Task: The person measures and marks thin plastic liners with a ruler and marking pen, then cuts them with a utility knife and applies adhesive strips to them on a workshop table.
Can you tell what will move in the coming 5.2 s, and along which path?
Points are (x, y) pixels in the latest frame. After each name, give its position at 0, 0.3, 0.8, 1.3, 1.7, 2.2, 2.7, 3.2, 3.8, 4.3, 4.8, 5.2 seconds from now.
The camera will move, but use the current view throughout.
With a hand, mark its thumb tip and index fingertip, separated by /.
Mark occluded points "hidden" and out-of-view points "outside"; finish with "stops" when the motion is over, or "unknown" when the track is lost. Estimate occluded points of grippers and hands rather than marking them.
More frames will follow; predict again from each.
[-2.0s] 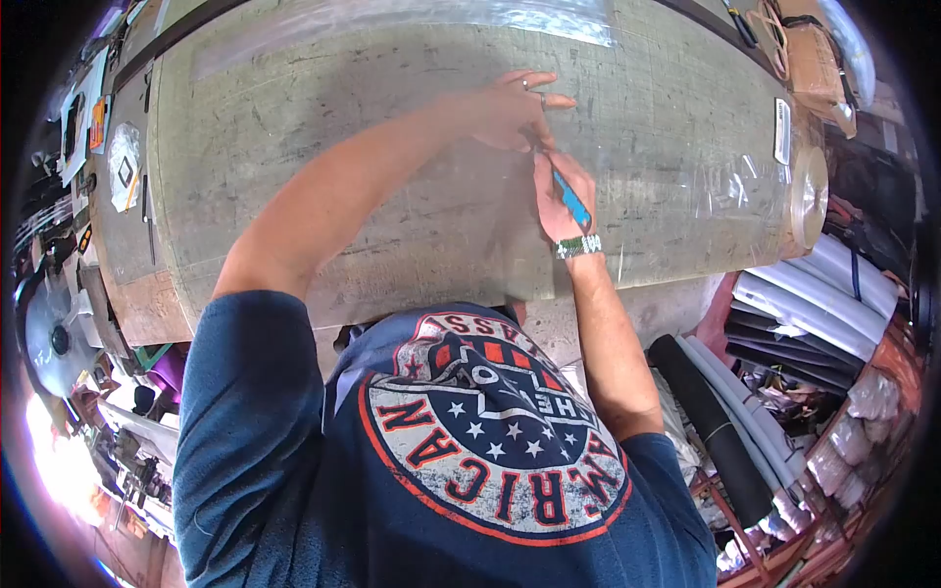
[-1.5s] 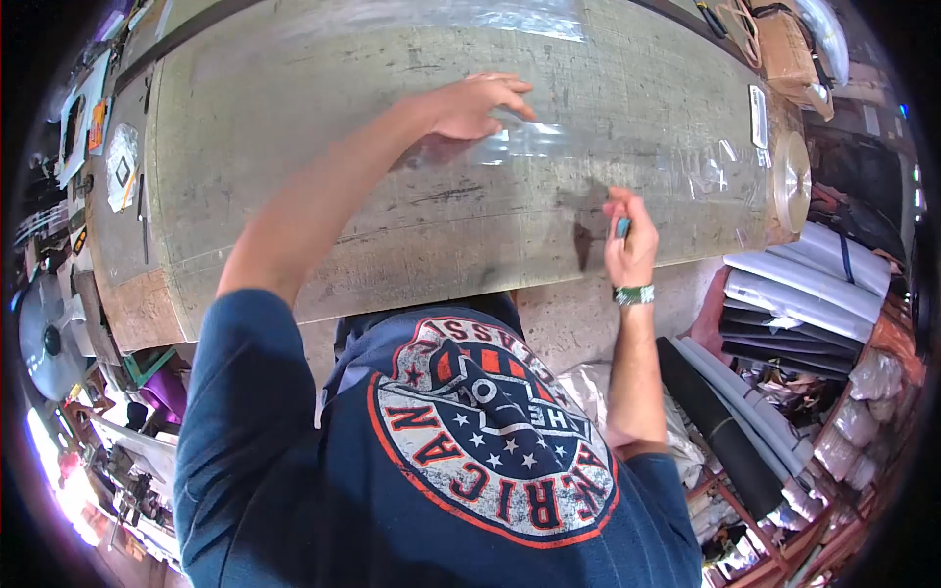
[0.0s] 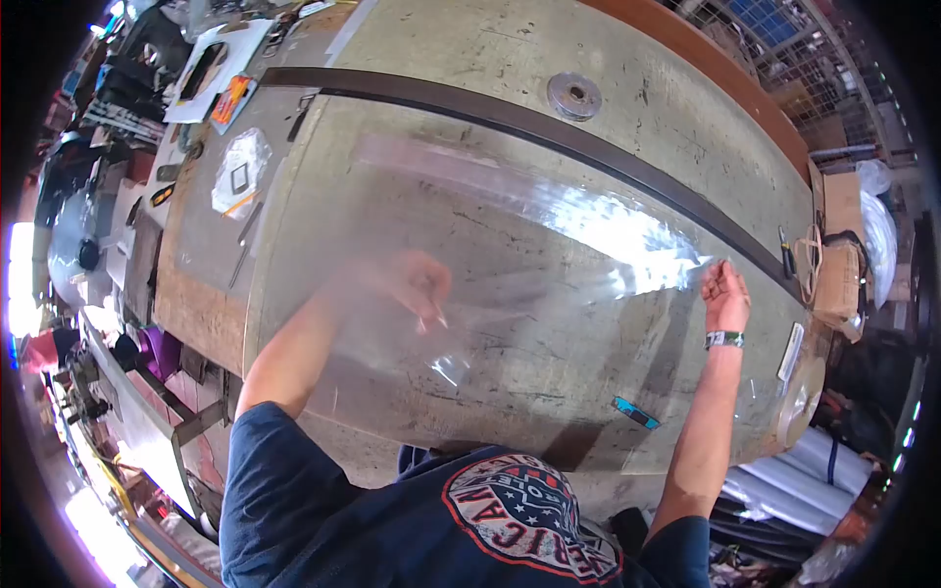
blue utility knife: (635, 413) (635, 413) (635, 413) (635, 413) (628, 409) (670, 406) (698, 327) stops
clear plastic strip: (493, 312) (519, 193) (536, 206) (538, 186) stops
clear plastic strip: (717, 405) (717, 405) (717, 405) (717, 405) (717, 405) (702, 406) (693, 414) (654, 425) (598, 433) (386, 333) (381, 303) (377, 304)
left hand: (430, 316)/(440, 306) (375, 154)/(374, 147) (393, 146)/(366, 127) (374, 159)/(348, 146) (586, 389)/(598, 359) (601, 393)/(606, 383) (571, 444)/(565, 444) (544, 418)/(545, 400) (452, 398)/(449, 395) (290, 294)/(289, 291) (266, 276)/(249, 271) (267, 278)/(250, 271)
right hand: (728, 265)/(720, 262) (715, 254)/(715, 253) (693, 263)/(696, 263) (709, 309)/(712, 308) (637, 425)/(650, 410) (675, 423)/(683, 420) (650, 409)/(657, 386) (569, 447)/(573, 437) (478, 437)/(488, 428) (521, 373)/(528, 371) (509, 349)/(515, 350) (510, 352)/(516, 351)

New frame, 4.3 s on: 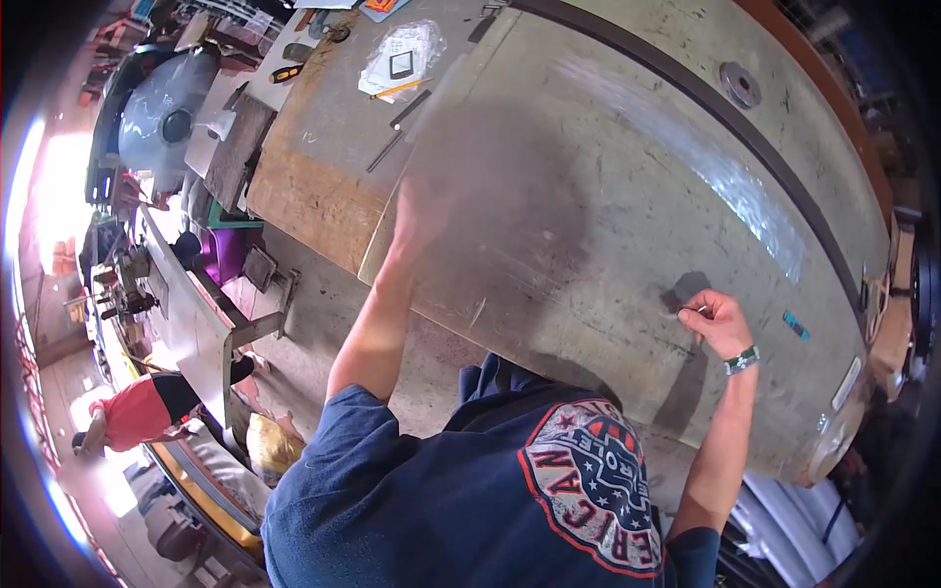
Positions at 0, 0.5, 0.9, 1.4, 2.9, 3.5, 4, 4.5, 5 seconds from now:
clear plastic strip: (544, 253) (535, 219) (534, 220) (572, 258) (629, 276) (663, 303) (657, 302) (653, 300) (646, 286)
left hand: (466, 184)/(460, 182) (426, 164)/(404, 155) (428, 166)/(406, 155) (435, 167)/(411, 157) (415, 153)/(397, 149) (733, 351)/(747, 360) (721, 343)/(742, 357) stops
right hand: (683, 315)/(688, 315) (667, 292)/(671, 295) (668, 295)/(671, 296) (682, 318)/(686, 320) (751, 362)/(762, 363) stops

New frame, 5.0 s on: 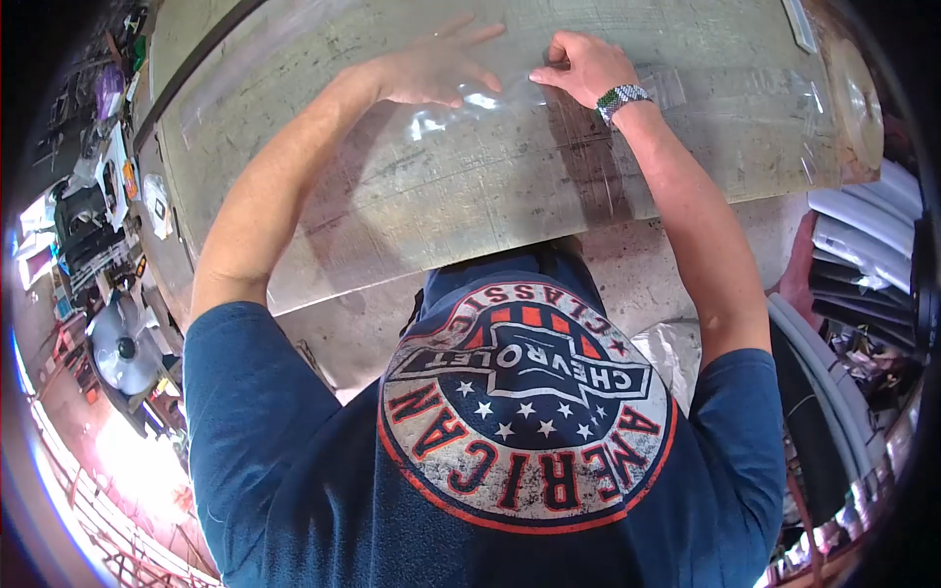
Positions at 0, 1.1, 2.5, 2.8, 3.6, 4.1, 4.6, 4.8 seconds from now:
blue utility knife: outside outside (524, 161) (500, 134) (497, 137) (520, 194) (572, 59) (566, 61)
clear plastic strip: (353, 147) (337, 168) (337, 168) (337, 168) (337, 168) (337, 168) (308, 165) (295, 169)
left hand: (452, 106)/(497, 87) (433, 107)/(484, 88) (426, 110)/(484, 88) (425, 108)/(483, 86) (430, 106)/(485, 86) (425, 109)/(483, 89) (405, 107)/(399, 55) (412, 136)/(389, 96)
right hand: (535, 73)/(559, 59) (545, 58)/(563, 46) (488, 129)/(490, 121) (458, 109)/(471, 104) (445, 104)/(452, 101) (465, 177)/(470, 165) (557, 69)/(573, 44) (563, 73)/(571, 48)

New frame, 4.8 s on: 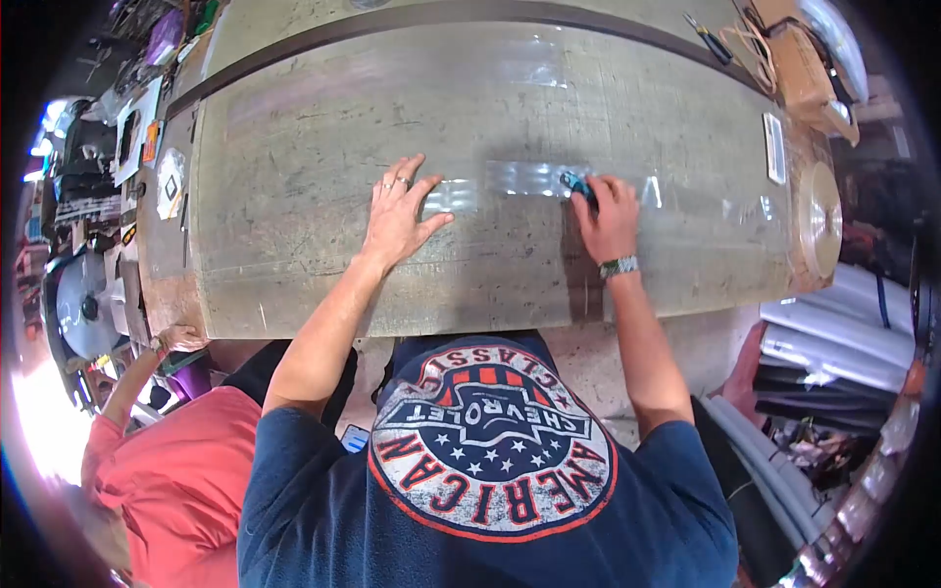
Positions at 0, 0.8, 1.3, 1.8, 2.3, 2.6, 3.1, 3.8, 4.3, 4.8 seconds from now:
blue utility knife: (578, 185) (586, 193) (590, 198) (590, 198) (590, 198) (595, 201) (587, 197) (638, 141) stops
clear plastic strip: (326, 210) (358, 204) (348, 75) (369, 80) (406, 63) stops
left hand: (447, 219)/(438, 179) (330, 216)/(336, 206) (228, 117)/(227, 120) (239, 106)/(227, 99) (208, 121)/(200, 119) (325, 163)/(316, 145) (510, 181)/(511, 168) (372, 271)/(358, 255) (231, 272)/(228, 243) (264, 244)/(254, 231)
right hand: (577, 198)/(588, 179) (509, 141)/(513, 141) (562, 43)/(564, 50) (526, 51)/(530, 60) (615, 103)/(621, 108) (639, 199)/(646, 196) (612, 216)/(618, 210) (590, 158)/(599, 141) (465, 285)/(458, 262) (457, 275)/(469, 274)

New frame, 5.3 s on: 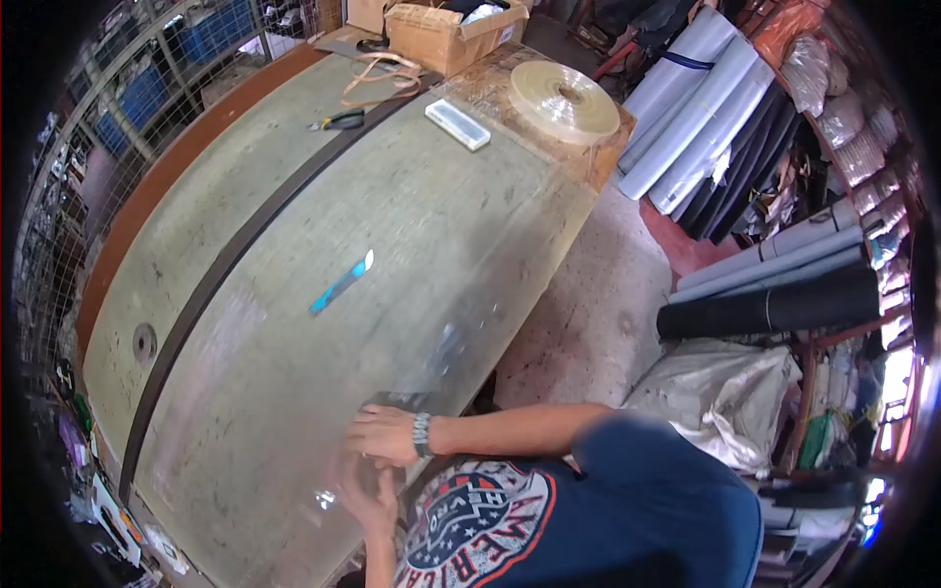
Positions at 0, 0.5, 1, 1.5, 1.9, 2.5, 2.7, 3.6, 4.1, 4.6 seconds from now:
left hand: (384, 467)/(355, 456) (382, 450)/(368, 449) (421, 298)/(396, 299) (555, 103)/(530, 91) (547, 96)/(525, 78) (569, 114)/(553, 119) (593, 138)/(583, 146) (578, 152)/(576, 149) (545, 103)/(519, 90) (505, 59)/(496, 67)
right hand: (378, 465)/(355, 448) (579, 199)/(578, 186) (625, 98)/(626, 94) (590, 84)/(598, 79) (597, 94)/(605, 91) (578, 80)/(585, 74) (572, 70)/(574, 62) (582, 73)/(590, 72) (586, 79)/(594, 80) (607, 125)/(615, 125)

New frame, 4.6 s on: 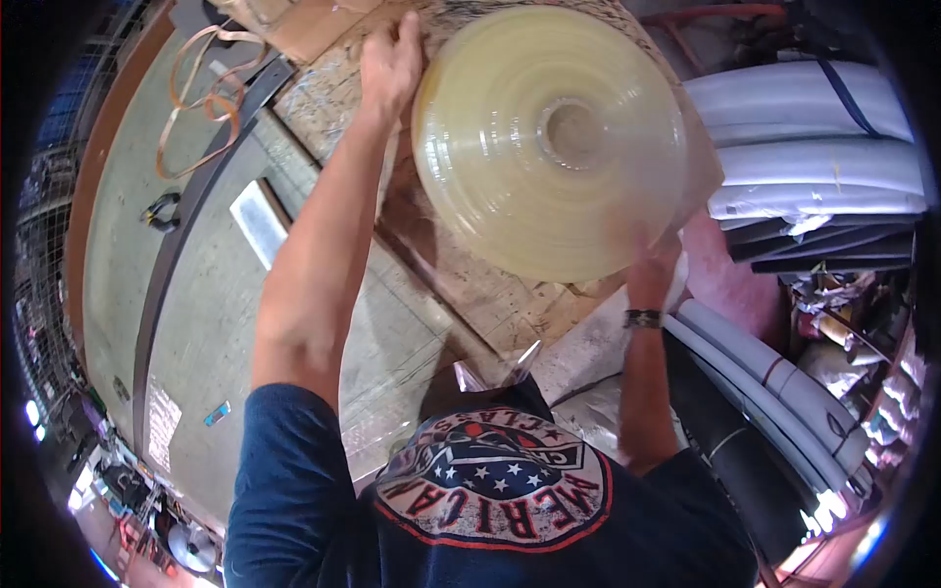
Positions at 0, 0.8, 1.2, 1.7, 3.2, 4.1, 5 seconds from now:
left hand: (421, 18)/(412, 29) (363, 406)/(353, 394) (490, 165)/(425, 131) (442, 14)/(424, 11) (435, 43)/(419, 36) (444, 225)/(389, 187) (494, 273)/(459, 256)
right hand: (637, 222)/(660, 214) (647, 84)/(668, 77) (648, 86)/(671, 76) (645, 197)/(670, 195) (668, 196)/(685, 188) (647, 93)/(669, 79) (696, 126)/(715, 129)

